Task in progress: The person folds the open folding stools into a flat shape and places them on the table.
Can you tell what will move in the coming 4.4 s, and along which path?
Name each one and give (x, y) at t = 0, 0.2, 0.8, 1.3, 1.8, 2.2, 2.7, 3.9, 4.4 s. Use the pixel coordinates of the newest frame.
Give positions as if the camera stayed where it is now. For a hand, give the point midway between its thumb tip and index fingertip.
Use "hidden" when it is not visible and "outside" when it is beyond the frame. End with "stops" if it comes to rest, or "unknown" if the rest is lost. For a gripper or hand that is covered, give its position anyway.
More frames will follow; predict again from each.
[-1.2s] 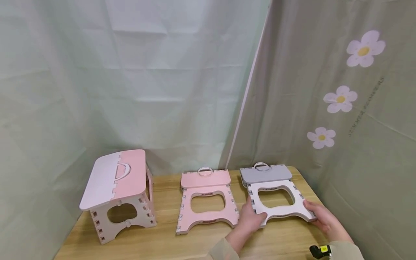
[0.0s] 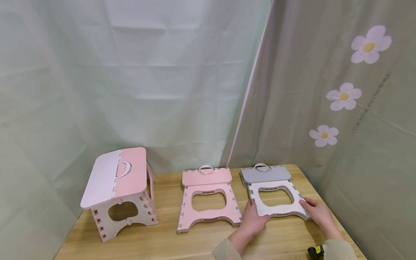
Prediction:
left hand: (255, 208) (254, 208) (254, 208) (252, 207) (250, 205) (246, 202) (237, 200) (182, 204) (136, 215)

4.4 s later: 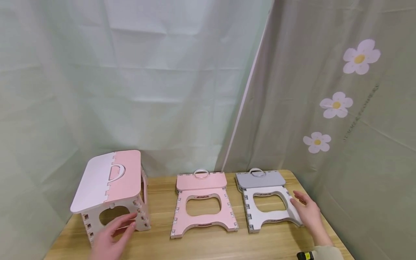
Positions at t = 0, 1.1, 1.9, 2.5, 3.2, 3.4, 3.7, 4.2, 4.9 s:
pink and white folding stool: (112, 195) (112, 195) (112, 195) (110, 196) (108, 199) (107, 200) (106, 202) (103, 203) (108, 201)
left hand: (129, 220) (86, 225) (87, 223) (86, 225) (89, 227) (90, 227) (93, 230) (105, 235) (126, 225)
right hand: (287, 196) (287, 196) (287, 196) (286, 197) (284, 195) (283, 196) (282, 196) (280, 195) (265, 193)

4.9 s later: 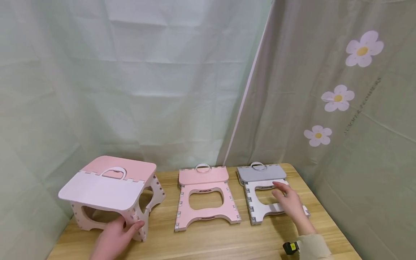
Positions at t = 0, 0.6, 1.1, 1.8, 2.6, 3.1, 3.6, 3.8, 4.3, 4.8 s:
left hand: (130, 220) (141, 220) (146, 217) (146, 214) (71, 228) (69, 224) (87, 228) (88, 228) (91, 226) (90, 223)
right hand: (267, 187) (252, 187) (229, 188) (204, 194) (185, 200) (169, 207) (155, 213) (150, 214) (145, 215) (143, 217)

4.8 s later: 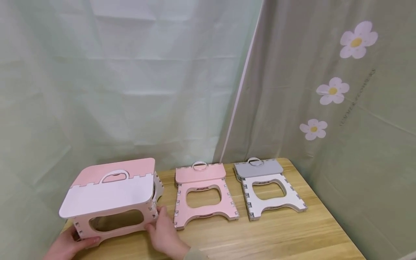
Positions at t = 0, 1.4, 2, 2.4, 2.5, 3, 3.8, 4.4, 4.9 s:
left hand: (87, 226) (89, 236) (89, 235) (90, 236) (90, 236) (91, 236) stops

